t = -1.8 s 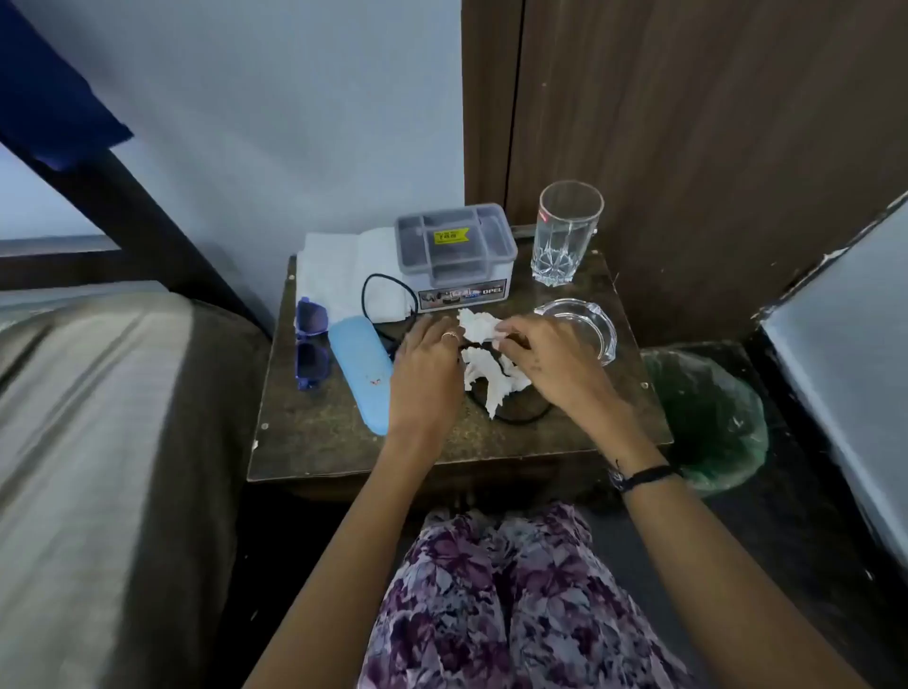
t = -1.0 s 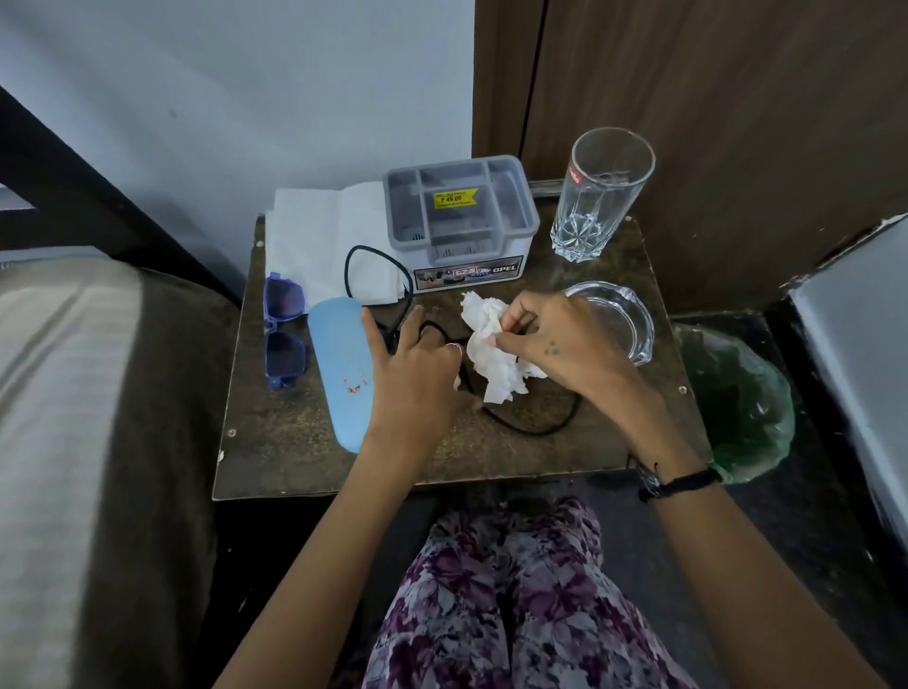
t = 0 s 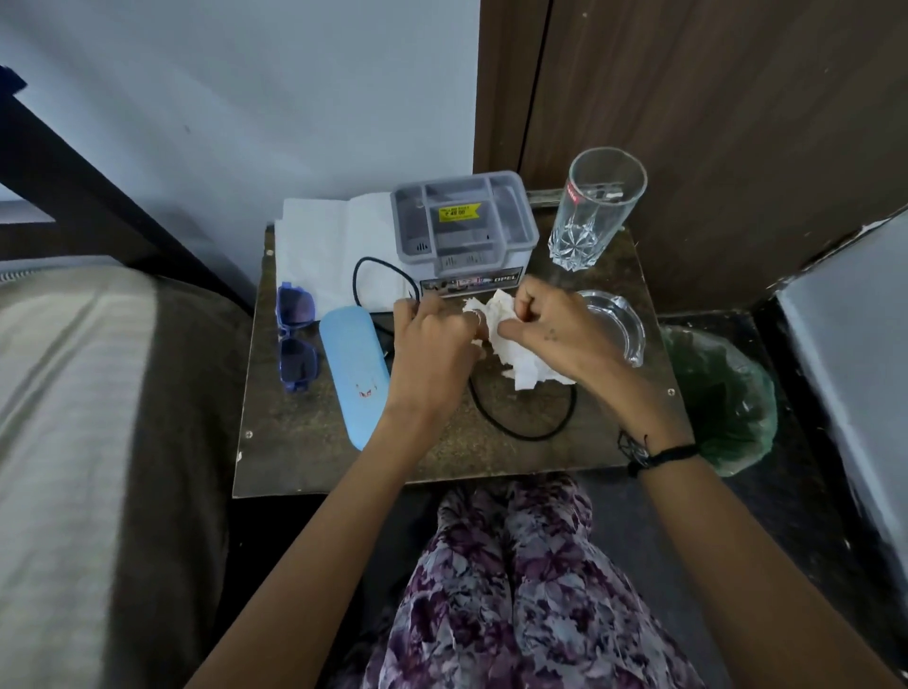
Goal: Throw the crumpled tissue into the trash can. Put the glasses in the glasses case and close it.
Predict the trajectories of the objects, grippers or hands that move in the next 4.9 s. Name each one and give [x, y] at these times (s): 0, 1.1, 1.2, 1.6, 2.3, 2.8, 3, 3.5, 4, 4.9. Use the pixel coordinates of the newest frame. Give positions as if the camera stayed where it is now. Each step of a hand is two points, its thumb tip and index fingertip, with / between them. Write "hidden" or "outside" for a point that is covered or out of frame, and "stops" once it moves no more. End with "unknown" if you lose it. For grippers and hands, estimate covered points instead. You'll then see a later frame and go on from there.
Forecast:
crumpled white tissue: [514, 338] [525, 358] [526, 351] [586, 327] [797, 371] [785, 393] [744, 386] hidden hidden hidden
crumpled white tissue: [478, 321] [507, 325] [507, 318] [521, 302] [757, 351] [714, 363] [713, 364] hidden hidden hidden
left hand: [468, 352]/[470, 332] [473, 314]/[485, 308] [479, 302]/[486, 301] [507, 295]/[508, 292] [749, 350]/[760, 358] [708, 364]/[716, 366] [722, 372]/[714, 357] [749, 381]/[766, 374] [648, 386]/[687, 377] [354, 376]/[364, 356]
right hand: [496, 329]/[518, 323] [529, 353]/[539, 340] [528, 337]/[539, 328] [576, 303]/[573, 311] [805, 359]/[811, 359] [801, 369]/[788, 377] [785, 365]/[776, 368] [790, 370]/[782, 360] [686, 350]/[684, 338] [391, 344]/[377, 328]

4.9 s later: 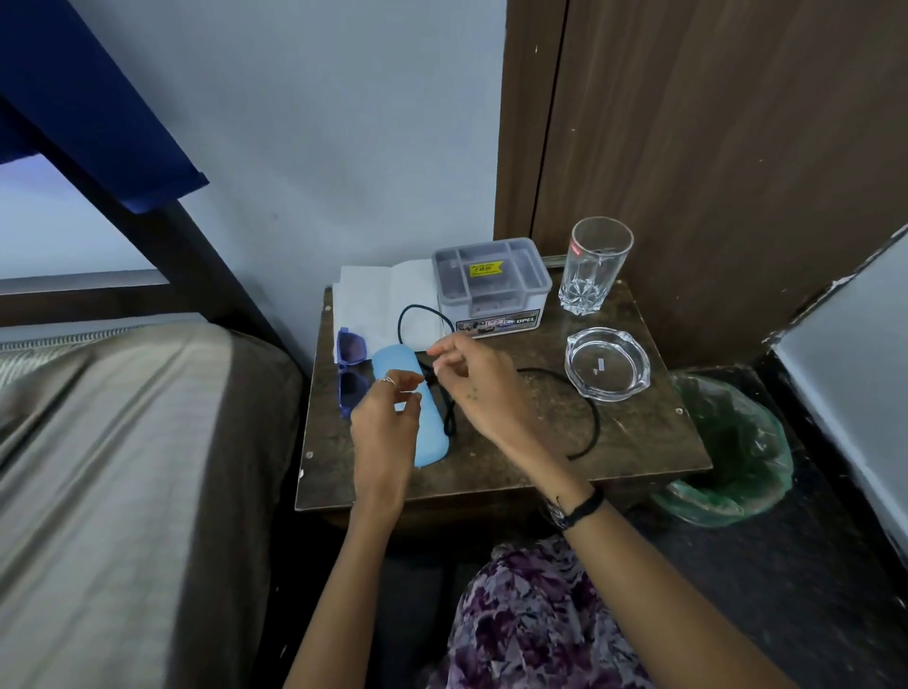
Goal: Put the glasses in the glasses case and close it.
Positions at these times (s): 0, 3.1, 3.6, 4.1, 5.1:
light blue glasses case: [411, 403] [478, 359] [473, 355] [492, 351] [496, 359]
left hand: [408, 392]/[416, 376] [417, 355]/[471, 327] unknown
right hand: [440, 361]/[429, 350] [507, 393]/[494, 315] [490, 368]/[498, 326] [492, 276]/[493, 284] [405, 291]/[403, 297]

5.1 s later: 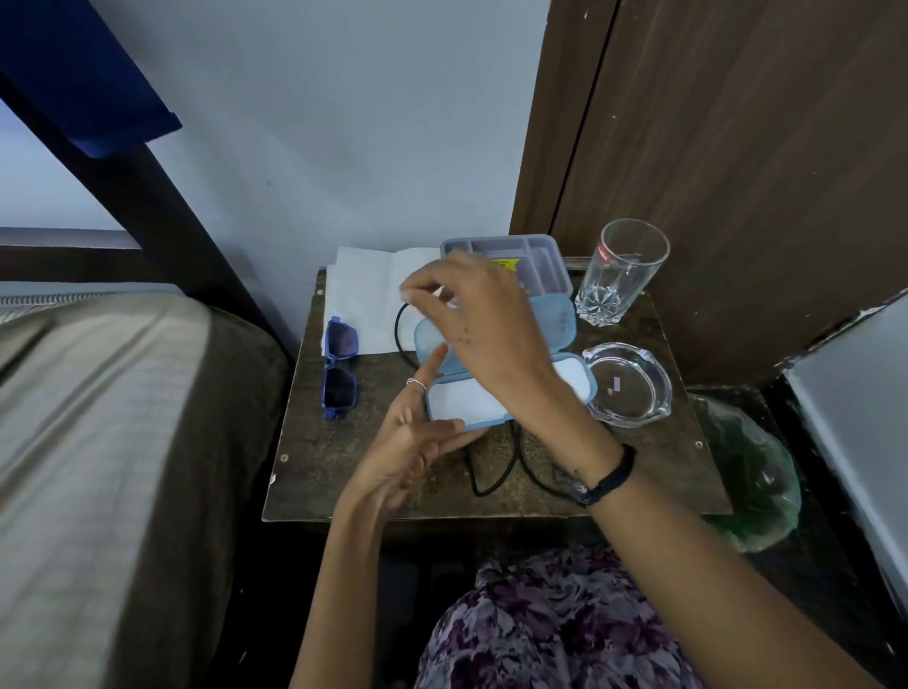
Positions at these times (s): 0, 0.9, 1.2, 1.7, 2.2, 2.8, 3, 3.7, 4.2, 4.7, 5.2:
light blue glasses case: [504, 369] hidden hidden [493, 369] [536, 353] [517, 348] [513, 347] [501, 345] [510, 337] [501, 330] [491, 330]
blue sunglasses: [339, 367] [334, 368] [338, 338] [544, 358] [541, 377] [531, 364] [519, 367] [507, 365] [514, 361] [506, 337] [490, 335]
right hand: [409, 286]/[405, 293] [321, 368]/[360, 345] [321, 326]/[367, 320] [530, 334]/[573, 325] [540, 352]/[590, 350] [562, 342]/[581, 330] [551, 347]/[574, 325] [560, 337]/[546, 332] [588, 283]/[558, 271] [578, 319]/[533, 287] [528, 359]/[522, 289]

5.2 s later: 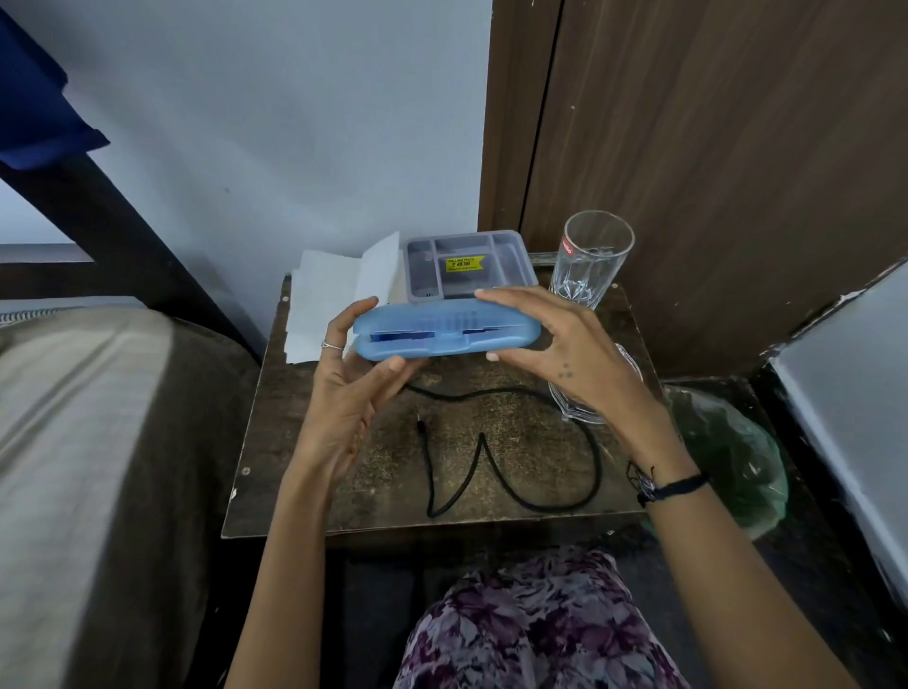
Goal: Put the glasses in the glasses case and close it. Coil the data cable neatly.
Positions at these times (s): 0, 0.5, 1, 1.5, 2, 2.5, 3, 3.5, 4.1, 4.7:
light blue glasses case: [445, 330] [446, 344] [326, 415] [321, 424] stops
black data cable: [482, 435] [482, 435] [482, 435] [482, 435] [482, 435] [426, 401] [440, 410] [444, 423] [421, 427] [485, 285]
left hand: [404, 361]/[383, 302] [406, 377]/[387, 338] [295, 453]/[279, 387] [266, 445]/[279, 382] [356, 394]/[380, 370] [381, 390]/[393, 376] [420, 370]/[399, 366] [412, 358]/[426, 340] [403, 262]/[424, 248] [446, 291]/[479, 329]
right hand: [489, 358]/[479, 286] [483, 373]/[471, 297] [361, 441]/[368, 370] [342, 451]/[356, 378] [446, 366]/[441, 347] [447, 395]/[452, 379] [465, 402]/[461, 404] [465, 374]/[453, 358] [422, 331]/[408, 342] [465, 283]/[470, 288]

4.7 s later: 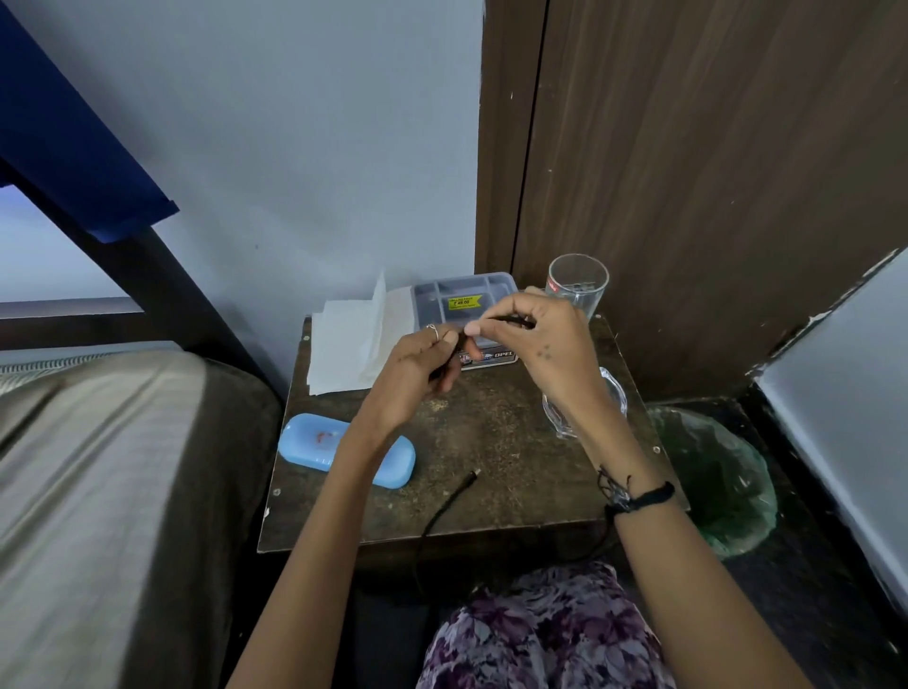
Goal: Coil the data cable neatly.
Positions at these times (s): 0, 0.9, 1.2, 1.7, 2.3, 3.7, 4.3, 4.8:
black data cable: [482, 324] [465, 307] [444, 307] [449, 282] [443, 297] [469, 334] [495, 372] [486, 355]
left hand: [452, 327]/[479, 356] [453, 294]/[484, 331] [440, 273]/[495, 282] [459, 283]/[480, 273] [419, 263]/[476, 259] [474, 299]/[487, 349] [494, 320]/[495, 362] [474, 291]/[497, 348]
right hand: [467, 320]/[471, 324] [474, 294]/[476, 295] [484, 284]/[465, 298] [462, 321]/[462, 328] [464, 309]/[457, 345] [485, 323]/[478, 316] [490, 320]/[467, 314] [500, 325]/[474, 317]

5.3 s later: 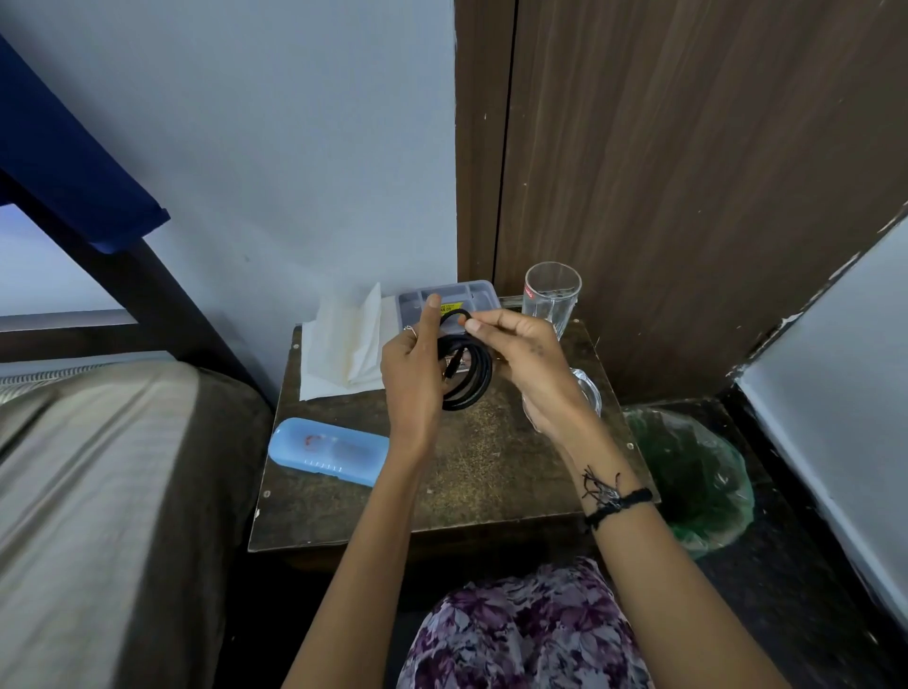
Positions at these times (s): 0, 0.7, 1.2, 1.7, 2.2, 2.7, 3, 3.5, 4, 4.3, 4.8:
black data cable: [463, 368] [444, 358] [443, 369] [449, 382] [451, 369] [456, 370] [456, 382] [442, 391] [406, 415] [405, 419] hidden
left hand: [436, 294]/[464, 342] [403, 308]/[417, 349] [409, 308]/[404, 359] [425, 322]/[415, 373] [427, 327]/[422, 350] [412, 337]/[413, 330] [415, 342]/[412, 340] [428, 377]/[430, 376] [388, 403]/[395, 390] [390, 399]/[390, 393] [325, 362]/[309, 355]
right hand: [467, 323]/[458, 316] [429, 400]/[428, 332] [491, 315]/[470, 320] [471, 337]/[463, 335] [475, 353]/[464, 348] [467, 367]/[462, 352] [436, 381]/[439, 369] [447, 398]/[452, 368] [423, 417]/[433, 401] [426, 401]/[426, 404] [350, 355]/[361, 323]

